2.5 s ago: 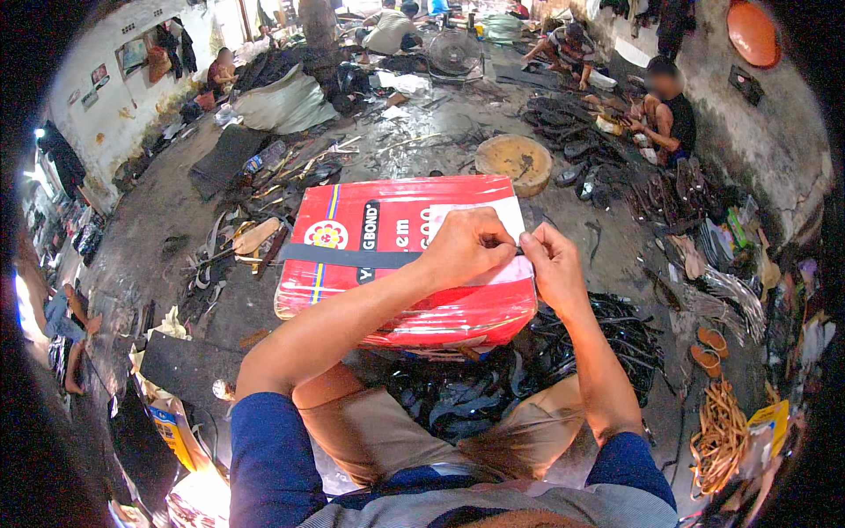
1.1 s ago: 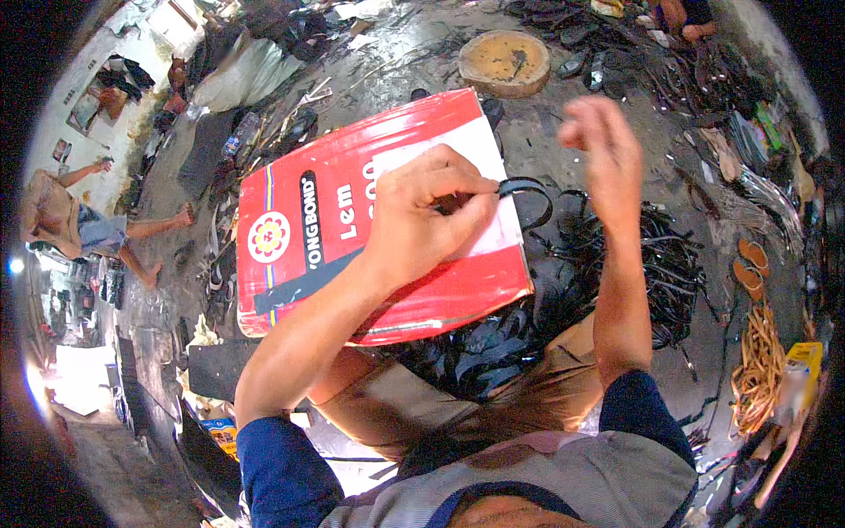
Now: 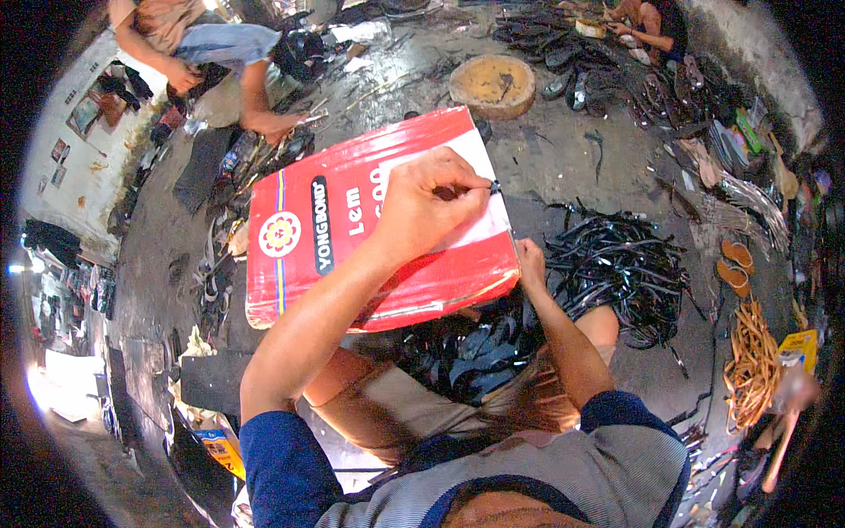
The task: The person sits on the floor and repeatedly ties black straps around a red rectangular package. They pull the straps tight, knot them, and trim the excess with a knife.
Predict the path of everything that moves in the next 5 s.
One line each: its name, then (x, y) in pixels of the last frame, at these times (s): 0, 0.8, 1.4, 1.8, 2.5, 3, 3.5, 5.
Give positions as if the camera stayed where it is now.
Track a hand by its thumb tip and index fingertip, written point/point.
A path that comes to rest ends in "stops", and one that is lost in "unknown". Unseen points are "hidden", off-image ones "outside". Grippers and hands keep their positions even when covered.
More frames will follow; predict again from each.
black strap: (499, 195) (520, 252) hidden hidden hidden hidden hidden hidden
black strap: hidden hidden hidden (479, 385) (336, 235) (318, 235) (361, 233) (360, 236)
left hand: (480, 192)/(483, 186) (462, 206)/(490, 181) (486, 240)/(509, 203) (500, 386)/(501, 358) (205, 290)/(206, 300) (414, 175)/(400, 124) (471, 206)/(462, 184) (470, 198)/(463, 197)
right hand: (514, 238)/(515, 245) (541, 270)/(540, 277) (515, 328)/(528, 318) (478, 388)/(477, 375) (523, 199)/(523, 195) (456, 205)/(461, 165) (492, 203)/(491, 183) (493, 193)/(500, 180)

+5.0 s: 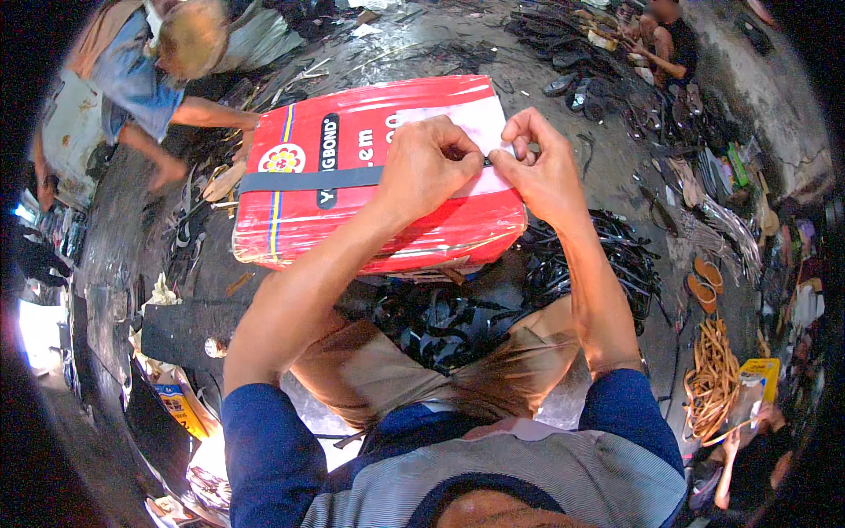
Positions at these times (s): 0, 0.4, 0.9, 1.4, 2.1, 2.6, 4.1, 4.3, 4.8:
black strap: (362, 177) (364, 176) (376, 177) (364, 183) (495, 193) (519, 199) hidden hidden hidden
black strap: hidden hidden hidden hidden hidden hidden (513, 345) (486, 326) (390, 246)
left hand: (476, 156)/(469, 155) (486, 154)/(484, 150) (502, 152)/(499, 148) (495, 152)/(496, 148) (492, 152)/(498, 147) (492, 161)/(511, 147) (489, 334)/(499, 309) (468, 313)/(474, 287) (237, 235)/(237, 236)
right hand: (498, 155)/(506, 144) (510, 136)/(511, 159) (549, 120)/(528, 149) (507, 155)/(502, 167) (503, 252)/(507, 259) (517, 254)/(522, 260) (517, 328)/(515, 316) (500, 344)/(484, 293) (535, 246)/(538, 257)

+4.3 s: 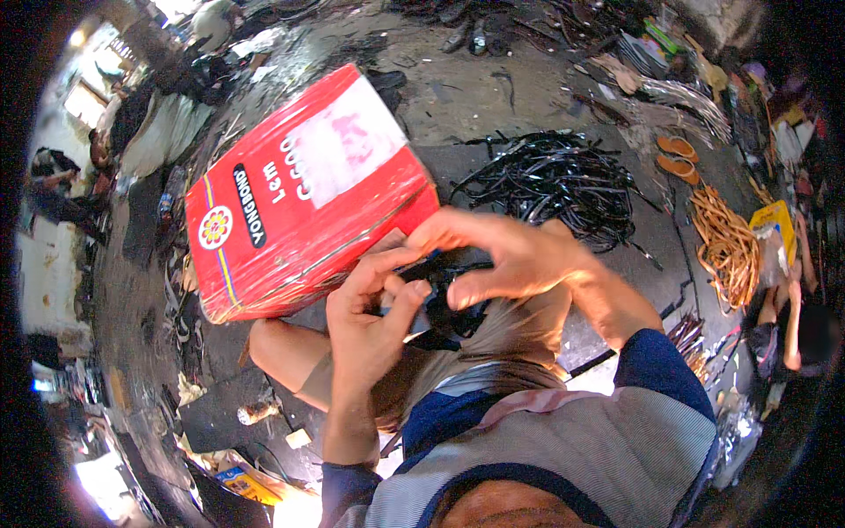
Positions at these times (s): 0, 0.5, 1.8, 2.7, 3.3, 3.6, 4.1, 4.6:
black strap: (436, 288) (309, 254) (277, 197) (281, 202) (276, 204) (285, 207) (288, 202) (408, 141)
left hand: (418, 283)/(411, 256) (201, 302)/(202, 303) (376, 127)/(361, 107) (377, 138)/(372, 132) (372, 140)/(371, 138) (385, 130)/(378, 129) (386, 125)/(385, 123) (384, 131)/(385, 125)
right hand: (450, 300)/(419, 257) (430, 192)/(446, 201) (375, 121)/(373, 107) (393, 128)/(391, 117) (380, 119)/(401, 117) (397, 111)/(411, 128) (370, 73)/(393, 79) (446, 180)/(451, 181)

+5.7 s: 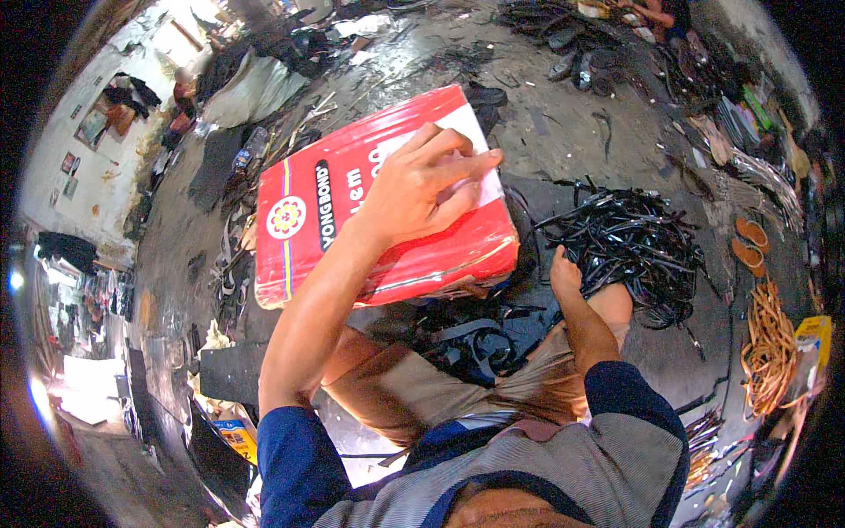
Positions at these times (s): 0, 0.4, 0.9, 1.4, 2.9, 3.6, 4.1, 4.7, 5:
black strap: hidden (547, 311) (556, 327) (489, 330) (361, 208) (359, 205) (362, 201) (359, 211) (370, 213)
left hand: (468, 180)/(496, 158) (538, 336)/(542, 310) (547, 339)/(531, 336) (456, 351)/(454, 349) (466, 181)/(459, 163) (467, 186)/(465, 169) (467, 176)/(465, 167) (468, 168)/(467, 164) (484, 165)/(482, 159)
right hand: (559, 263)/(564, 250) (687, 207)/(687, 208) (554, 334)/(556, 302) (554, 323)/(557, 315) (485, 175)/(486, 156) (486, 181)/(488, 166) (491, 168)/(491, 158) (493, 138)/(506, 156) (504, 146)/(510, 164)

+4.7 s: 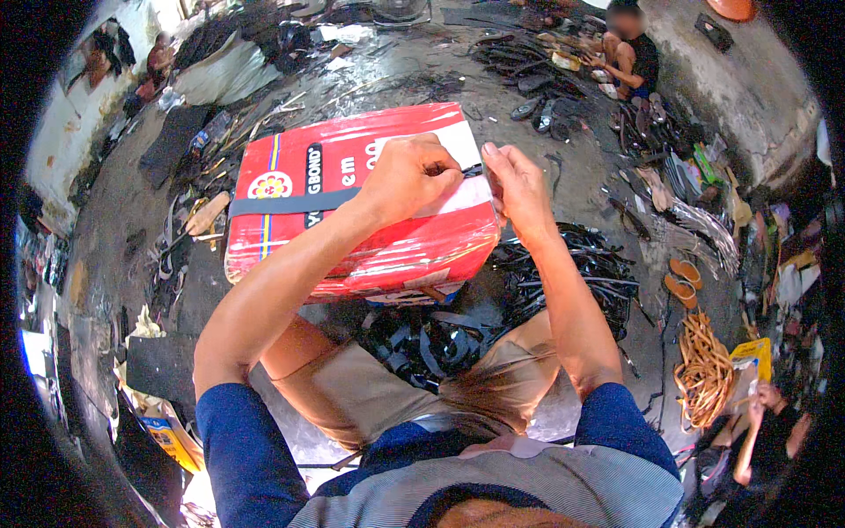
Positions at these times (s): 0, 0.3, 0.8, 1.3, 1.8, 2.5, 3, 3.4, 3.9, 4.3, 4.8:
black strap: (343, 199) (354, 203) (353, 202) (478, 186) (479, 224) (478, 243) (647, 277) hidden hidden hidden hidden
black strap: hidden hidden hidden hidden hidden hidden hidden (497, 333) (457, 330) (395, 316) (340, 186)
left hand: (456, 176)/(454, 173) (470, 176)/(469, 171) (468, 170)/(463, 167) (471, 173)/(474, 168) (469, 174)/(475, 169) (461, 195)/(484, 175) (471, 352)/(462, 322) (486, 369)/(487, 362) (460, 329)/(434, 329) (317, 332)/(315, 315) (224, 171)/(217, 146)
right hand: (482, 154)/(487, 172) (487, 164)/(489, 180) (478, 128)/(484, 145) (480, 245)/(483, 254) (488, 272)/(491, 279) (514, 288)/(518, 286) (675, 262)/(673, 261) (517, 336)/(515, 312) (463, 338)/(461, 327) (499, 309)/(501, 282) (453, 164)/(457, 161)

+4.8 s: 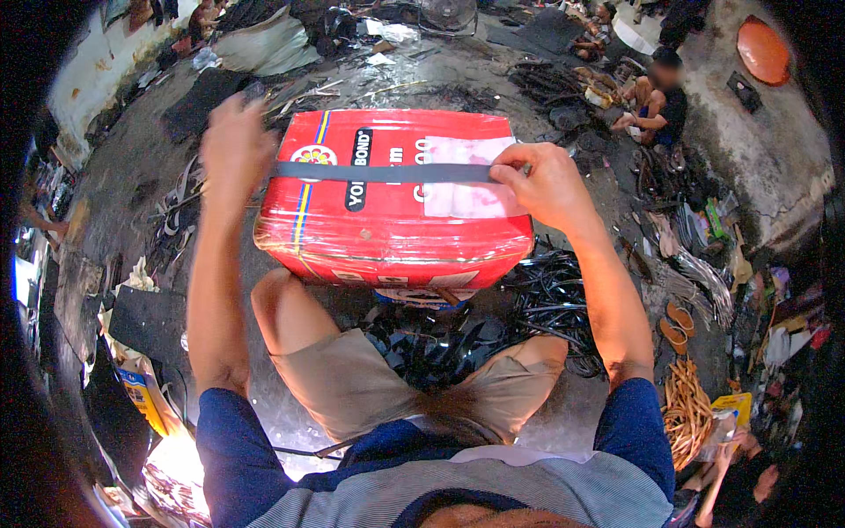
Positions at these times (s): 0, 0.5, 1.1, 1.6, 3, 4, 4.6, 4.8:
black strap: (385, 173) (393, 184) (396, 175) (394, 177) (391, 185) (488, 257) (602, 307) hidden
left hand: (267, 134)/(266, 107) (496, 186)/(494, 174) (490, 190)/(492, 177) (491, 182)/(490, 177) (505, 179)/(508, 177) (501, 191)/(519, 168) (441, 370)/(439, 357) (459, 374)/(459, 372)
right hand: (498, 174)/(499, 173) (517, 182)/(524, 176) (519, 191)/(522, 180) (514, 183)/(517, 178) (508, 177)/(507, 183) (506, 296)/(512, 295) (666, 294)/(664, 293) (532, 339)/(532, 327)

